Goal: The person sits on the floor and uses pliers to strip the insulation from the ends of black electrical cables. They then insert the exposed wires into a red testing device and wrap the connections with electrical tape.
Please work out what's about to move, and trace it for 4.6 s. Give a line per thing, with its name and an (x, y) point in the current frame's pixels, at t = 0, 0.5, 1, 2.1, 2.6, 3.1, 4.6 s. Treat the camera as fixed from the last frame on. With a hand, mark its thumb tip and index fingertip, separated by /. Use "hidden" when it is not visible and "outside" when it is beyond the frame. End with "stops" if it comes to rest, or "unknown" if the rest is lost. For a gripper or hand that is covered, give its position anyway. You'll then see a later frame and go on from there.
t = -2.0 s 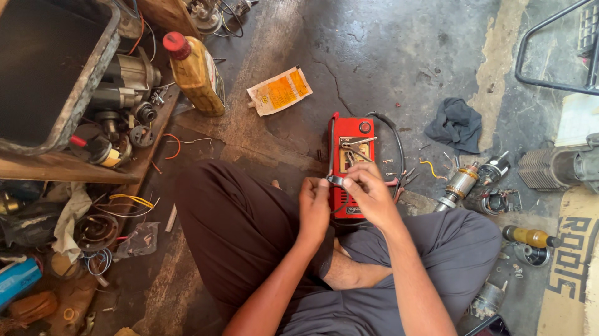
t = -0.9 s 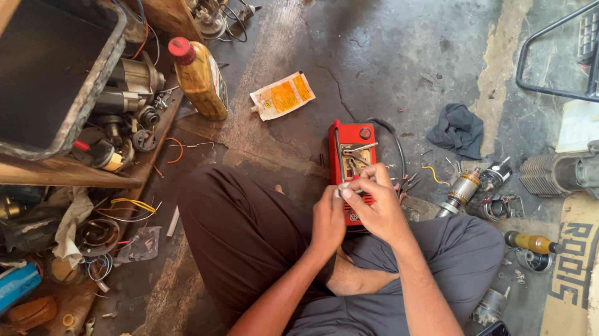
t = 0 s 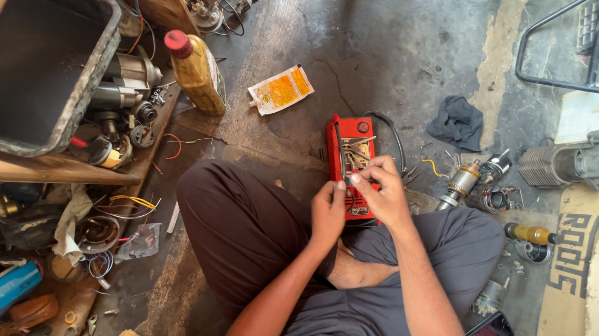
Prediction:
black cable with red end: (342, 161) (338, 160) (341, 157) (341, 158) (339, 162) (340, 160) (337, 175)
left hand: (342, 184)/(346, 194) (333, 178)/(352, 191) (339, 181)/(343, 184) (347, 186)/(342, 190) (333, 177)/(340, 194) (350, 191)/(344, 194) (328, 184)/(342, 203)
right hand: (354, 180)/(357, 182) (357, 164)/(350, 161) (355, 172)/(355, 177) (349, 167)/(351, 171) (348, 172)/(341, 176) (346, 174)/(351, 172) (344, 183)/(342, 194)

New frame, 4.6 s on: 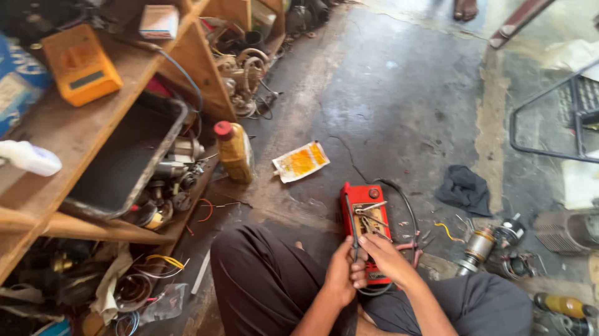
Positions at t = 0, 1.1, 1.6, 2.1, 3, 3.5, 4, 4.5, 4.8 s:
roll of black electrical tape: hidden hidden (353, 246) (356, 243) (361, 238) (373, 236) (396, 224) (392, 231) (395, 217)
black cable with red end: (353, 229) (354, 224) (348, 223) (349, 228) (350, 217) (353, 220) (384, 229) (381, 228) (386, 228)
left hand: (345, 237)/(359, 256) (350, 243)/(359, 259) (367, 259)/(371, 253) (346, 246)/(361, 262) (344, 233)/(348, 237) (364, 233)/(363, 234) (383, 232)/(381, 224) (384, 231)/(383, 223) (382, 222)/(380, 219)
right hand: (360, 237)/(358, 248) (361, 240)/(358, 248) (345, 253)/(357, 251) (357, 234)/(354, 242) (361, 243)/(362, 241) (375, 244)/(377, 237) (396, 230)/(407, 220) (395, 226)/(392, 225) (398, 232)/(396, 225)

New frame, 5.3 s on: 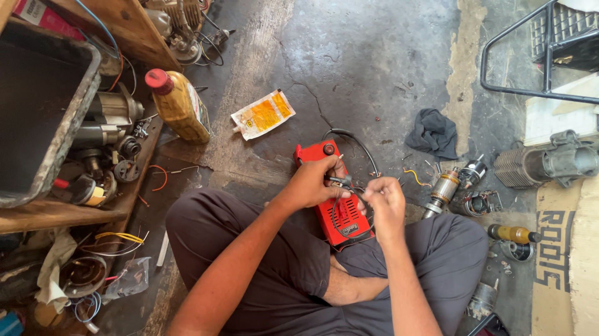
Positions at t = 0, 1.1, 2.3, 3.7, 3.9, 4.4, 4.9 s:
roll of black electrical tape: (365, 197) (366, 200) (358, 194) (356, 183) (363, 182) (361, 204) (364, 183)
right hand: (365, 192)/(364, 187) (364, 193)/(362, 190) (358, 189)/(353, 190) (367, 185)/(360, 183) (368, 197)/(362, 191) (360, 199)/(360, 198) (368, 194)/(362, 190)

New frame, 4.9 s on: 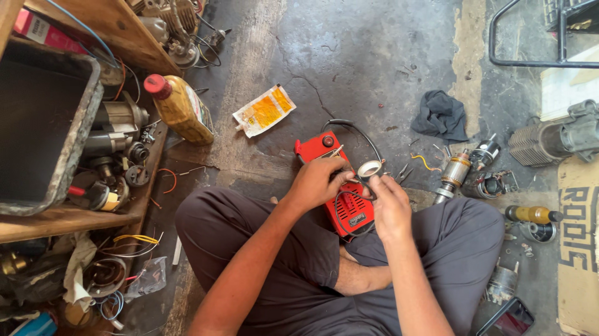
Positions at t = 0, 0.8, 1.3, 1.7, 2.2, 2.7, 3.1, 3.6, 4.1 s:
roll of black electrical tape: (370, 170) (357, 179) (357, 197) (358, 204) (367, 206) (376, 208) (369, 209) (384, 192) (469, 176)
black cable with red end: (353, 181) (350, 191) (328, 174) (327, 174) (305, 162) (312, 142) (316, 125) (316, 125) (308, 138)
red testing device: (336, 190) (336, 190) (336, 190) (336, 190) (336, 190) (341, 195) (339, 185) (347, 187) (352, 189)
black cable with bare end: (365, 134) (365, 134) (365, 134) (365, 134) (365, 134) (365, 134) (379, 137) (383, 147) (420, 127)
left hand: (350, 174)/(346, 171) (344, 193)/(349, 179) (334, 193)/(325, 180) (349, 195)/(349, 200) (336, 173)/(341, 179) (344, 175)/(337, 157) (362, 147)/(366, 116) (369, 143)/(372, 138) (360, 155)/(351, 141)
right hand: (374, 180)/(368, 177) (368, 186)/(359, 171) (345, 206)/(366, 194) (347, 209)/(354, 191) (353, 220)/(357, 215) (371, 188)/(375, 164) (367, 192)/(362, 182) (384, 189)/(383, 186) (452, 176)/(465, 166)

